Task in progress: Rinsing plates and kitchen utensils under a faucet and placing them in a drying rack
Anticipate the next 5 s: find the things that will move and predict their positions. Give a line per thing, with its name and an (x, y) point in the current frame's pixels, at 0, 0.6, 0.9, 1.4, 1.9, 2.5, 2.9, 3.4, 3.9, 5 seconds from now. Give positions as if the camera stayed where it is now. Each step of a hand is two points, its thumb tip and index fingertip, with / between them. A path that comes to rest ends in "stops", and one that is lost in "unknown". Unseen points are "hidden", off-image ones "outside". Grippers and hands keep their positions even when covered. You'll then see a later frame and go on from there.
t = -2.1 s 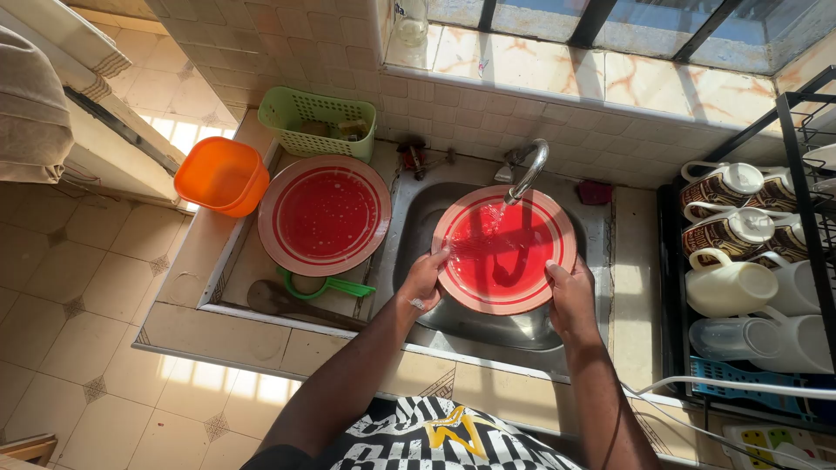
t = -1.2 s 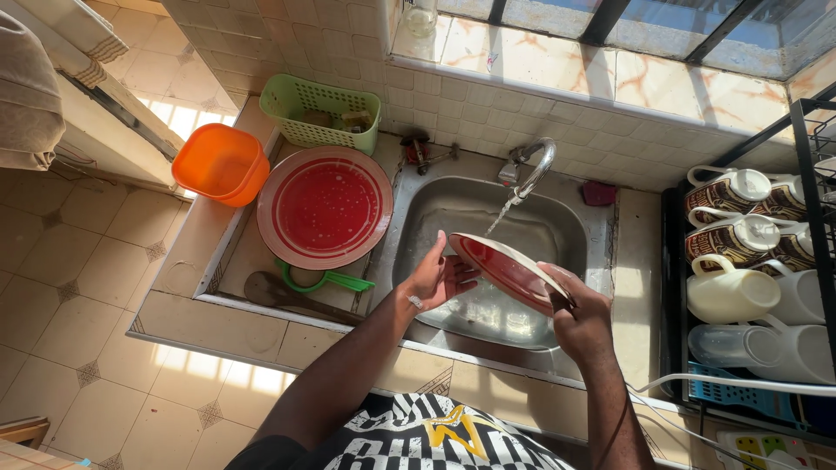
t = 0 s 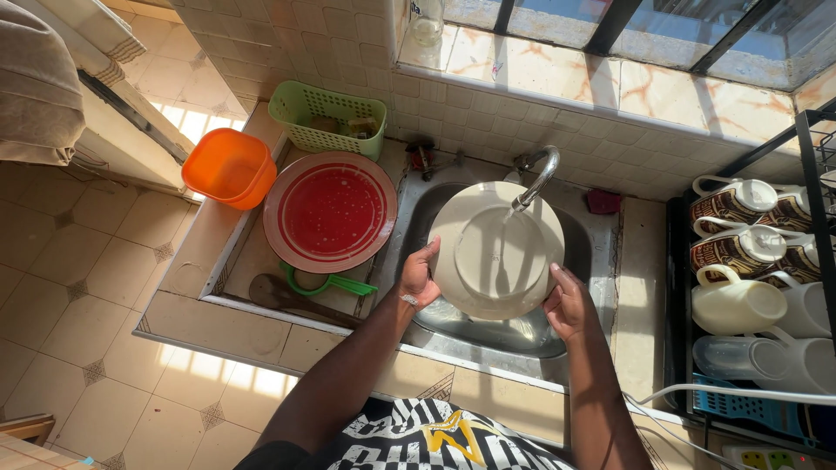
red plate with pink rim and cream underside: (496, 249) (519, 262) (528, 266) (510, 262) (477, 257) (477, 249) (492, 248) (511, 249) (581, 234) (527, 257)
left hand: (439, 233)/(455, 235) (448, 239)/(467, 251) (453, 243)/(472, 256) (443, 236)/(458, 241) (418, 228)/(441, 223) (411, 229)/(432, 223) (430, 226)/(450, 223) (443, 224)/(470, 224) (509, 201)/(524, 207) (479, 236)/(488, 235)
right hand: (555, 265)/(550, 263) (582, 274)/(576, 268) (594, 275)/(588, 270) (576, 272)/(565, 266) (537, 271)/(525, 268) (526, 267)/(524, 263) (536, 262)/(543, 254) (564, 253)/(567, 249) (639, 245)/(644, 249) (587, 250)/(587, 256)

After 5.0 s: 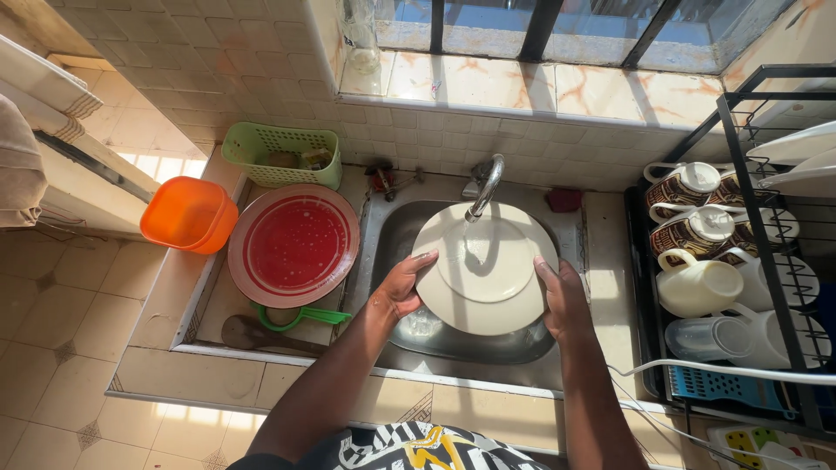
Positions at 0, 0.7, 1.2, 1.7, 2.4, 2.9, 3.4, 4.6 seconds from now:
red plate with pink rim and cream underside: (485, 268) (417, 292) (473, 308) (498, 294) (782, 48) outside outside outside
left hand: (437, 252)/(447, 250) (397, 275)/(388, 269) (386, 281)/(428, 299) (437, 289)/(458, 274) (648, 35)/outside outside outside outside
right hand: (539, 254)/(541, 260) (480, 354)/(487, 273) (535, 321)/(514, 302) (539, 303)/(537, 294) (508, 301)/(506, 297) (498, 310)/(497, 311) (496, 311)/(497, 311) (490, 316)/(491, 314)

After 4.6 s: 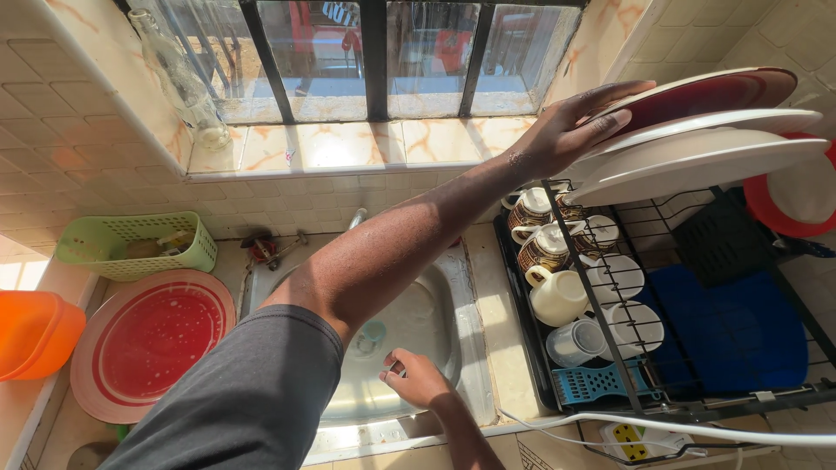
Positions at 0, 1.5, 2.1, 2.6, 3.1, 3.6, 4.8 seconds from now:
red plate with pink rim and cream underside: (154, 343) (161, 334) (200, 342) (327, 360) (364, 346) (383, 313) (337, 308)
left hand: (625, 113)/(651, 85) (94, 395)/(80, 393) (105, 393)/(117, 384) (252, 403)/(258, 407) (294, 365)/(303, 370) (310, 326)/(329, 324) (250, 321)/(283, 302)
right hand: (383, 373)/(387, 370) (226, 328)/(232, 314) (274, 338)/(276, 316) (392, 355)/(392, 330) (423, 358)/(431, 334) (434, 334)/(445, 313) (389, 326)/(388, 309)

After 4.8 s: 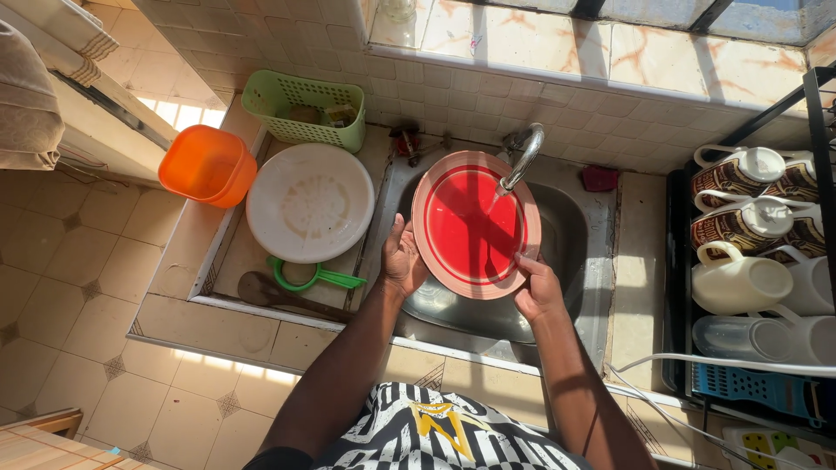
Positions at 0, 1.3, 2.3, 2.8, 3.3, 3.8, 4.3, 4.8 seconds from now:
red plate with pink rim and cream underside: (475, 225) (495, 255) (475, 228) (475, 235) (476, 234) (476, 231) (478, 230) (512, 263)
left hand: (400, 214)/(431, 203) (440, 234)/(459, 236) (424, 221)/(444, 220) (414, 215)/(438, 213) (418, 217)/(441, 212) (418, 218)/(439, 212) (416, 217)/(437, 212) (448, 247)/(459, 258)
right hand: (516, 256)/(518, 240) (472, 233)/(500, 210) (515, 276)/(537, 246) (510, 264)/(530, 238) (515, 254)/(517, 253) (519, 257)/(525, 247) (518, 262)/(530, 238) (555, 265)/(561, 238)

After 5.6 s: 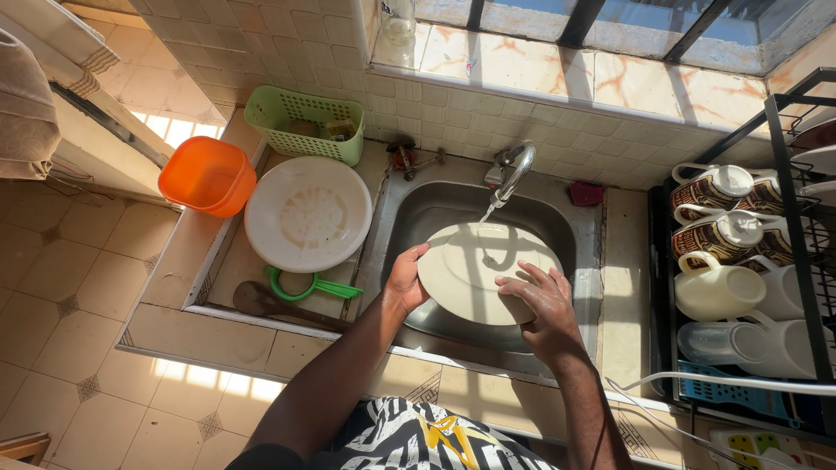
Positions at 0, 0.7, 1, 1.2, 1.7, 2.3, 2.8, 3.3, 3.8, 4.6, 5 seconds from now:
red plate with pink rim and cream underside: (490, 273) (481, 243) (490, 251) (489, 258) (495, 267) (504, 260) (506, 260) (484, 261) (462, 254) (458, 248) (457, 249)
left hand: (431, 243)/(450, 243) (421, 233)/(441, 228) (430, 237)/(447, 232) (434, 240)/(444, 237) (435, 245)/(445, 263) (435, 242)/(449, 250) (439, 245)/(451, 257) (424, 241)/(424, 254) (397, 232)/(406, 248) stops
right hand: (523, 312)/(502, 293) (552, 262)/(569, 247) (554, 251)/(543, 246) (550, 252)/(538, 249) (556, 247)/(546, 253) (574, 245)/(558, 259) (577, 243)/(561, 261) (548, 243)/(539, 259) (523, 250)/(509, 258) (498, 264)/(506, 243) (500, 258)/(506, 245)

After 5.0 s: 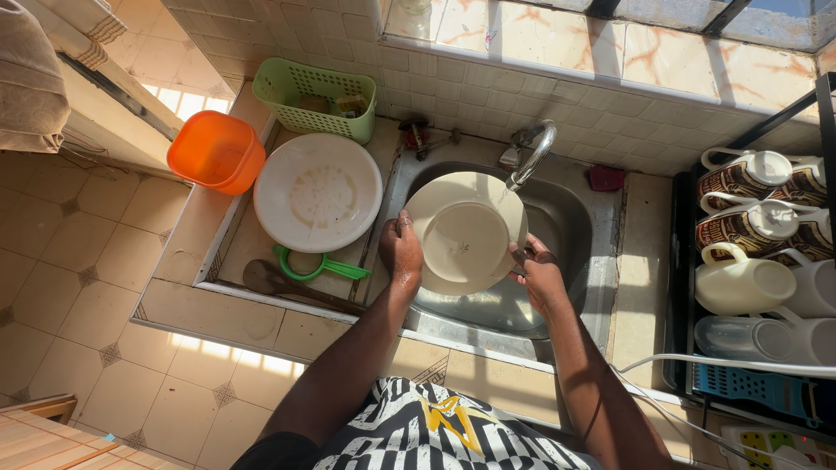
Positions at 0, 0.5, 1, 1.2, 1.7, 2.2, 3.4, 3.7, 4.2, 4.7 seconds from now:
red plate with pink rim and cream underside: (464, 232) (473, 228) (490, 232) (497, 235) (512, 234) (483, 233) (499, 244) (502, 267) (534, 272) (581, 272)
left hand: (401, 212)/(410, 228) (408, 210)/(417, 224) (424, 212)/(424, 205) (428, 217)/(434, 211) (431, 211)/(454, 209) (426, 214)/(441, 210) (436, 222)/(449, 223) (445, 233)/(458, 235) (444, 243)/(491, 249) (514, 264)/(515, 273)
right hand: (508, 243)/(515, 230) (533, 239)/(534, 226) (548, 236)/(556, 214) (556, 234)/(563, 213) (582, 233)/(581, 220) (533, 241)/(539, 231) (559, 262)/(563, 225) (545, 266)/(531, 259) (588, 268)/(597, 266) (704, 296)/(670, 274)

